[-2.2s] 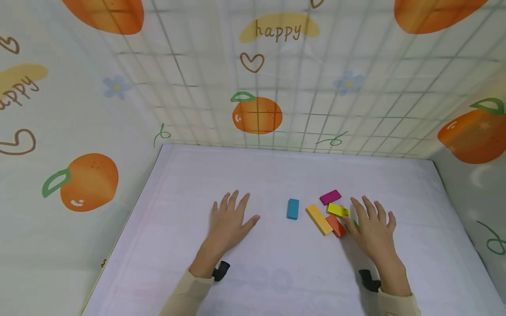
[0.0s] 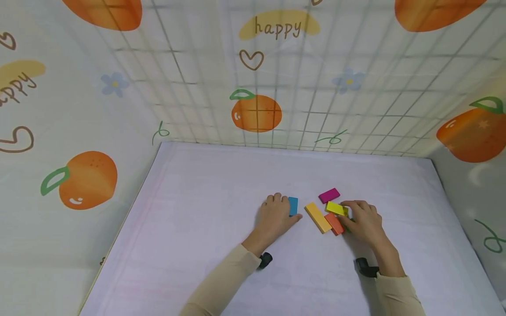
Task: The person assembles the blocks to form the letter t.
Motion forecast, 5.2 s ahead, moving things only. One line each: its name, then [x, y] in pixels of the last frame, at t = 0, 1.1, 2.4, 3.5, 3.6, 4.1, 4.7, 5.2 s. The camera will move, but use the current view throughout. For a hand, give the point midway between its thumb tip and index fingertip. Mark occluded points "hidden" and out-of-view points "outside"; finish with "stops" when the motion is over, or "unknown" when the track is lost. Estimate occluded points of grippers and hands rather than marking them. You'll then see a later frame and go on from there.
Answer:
blue rectangular block: [293, 206] [293, 202] [263, 201] [253, 199] stops
bright yellow rectangular block: [336, 209] [337, 208] [313, 199] [277, 200] [275, 200] [272, 200] stops
left hand: [291, 209] [285, 206] [257, 203] [248, 198] stops
right hand: [338, 211] [339, 211] [314, 201] [279, 202] [277, 202] [273, 202] stops

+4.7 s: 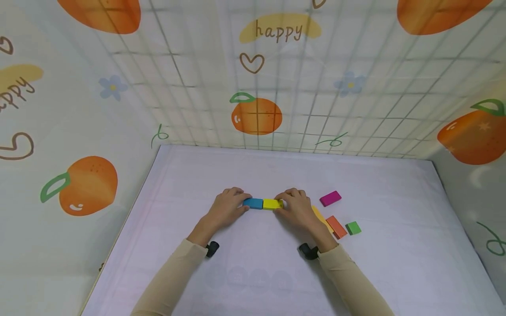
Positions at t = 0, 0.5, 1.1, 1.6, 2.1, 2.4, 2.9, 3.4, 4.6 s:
right hand: [273, 205] [273, 205] [272, 205] [272, 205] [279, 203] [290, 203] [309, 200] [326, 197] [332, 201]

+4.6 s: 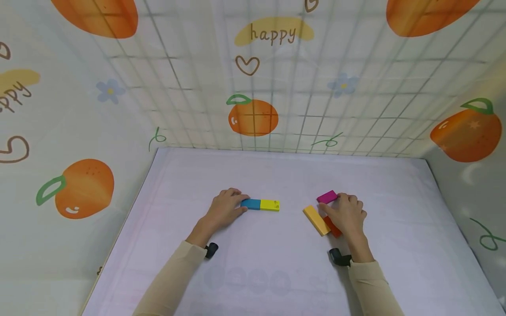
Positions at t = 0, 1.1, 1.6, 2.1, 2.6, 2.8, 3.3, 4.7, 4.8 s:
magenta rectangular block: [327, 197] [316, 190] [301, 187] [288, 186] [275, 188] [271, 187] [264, 187] [261, 190] [261, 190]
right hand: [328, 201] [316, 194] [302, 190] [288, 189] [276, 189] [271, 188] [264, 187] stops

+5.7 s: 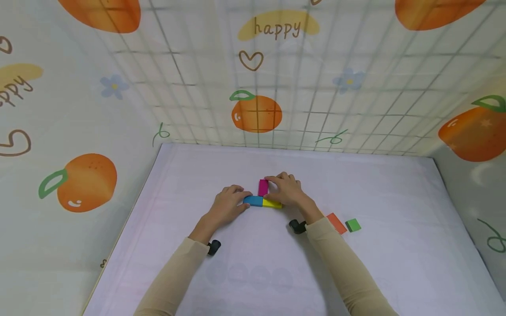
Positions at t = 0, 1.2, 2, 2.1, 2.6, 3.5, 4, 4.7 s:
right hand: [263, 188] [286, 194] [327, 216] [333, 219] [338, 224] [336, 223] [336, 223] [326, 221]

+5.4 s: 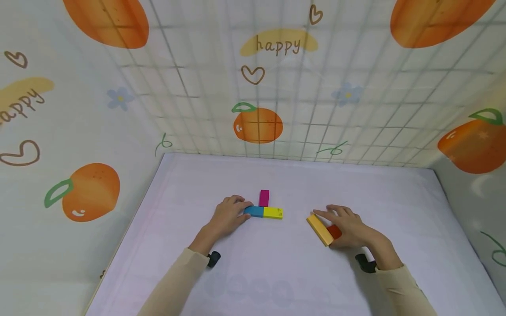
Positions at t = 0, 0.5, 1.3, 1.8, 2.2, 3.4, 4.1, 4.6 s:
long yellow-orange block: [320, 230] [320, 230] [299, 230] [285, 233] [270, 231] [260, 230] stops
right hand: [320, 227] [320, 229] [299, 232] [285, 232] [270, 233] [260, 233] stops

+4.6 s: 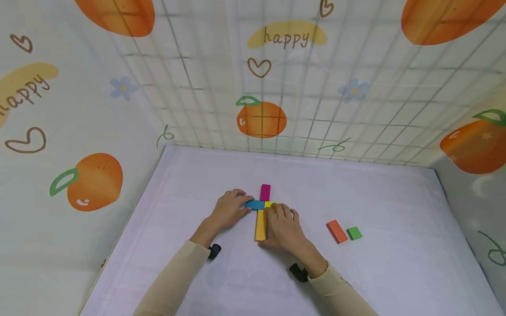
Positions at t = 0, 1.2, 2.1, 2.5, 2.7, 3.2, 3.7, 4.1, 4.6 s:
small green square block: [354, 233] [354, 233] [354, 233] [354, 233] [354, 233] [355, 233] [356, 234] [356, 233] [341, 232]
right hand: [261, 227] [291, 223] [343, 227] [356, 231] [355, 231] [354, 234] [355, 234] [356, 234] [339, 234]

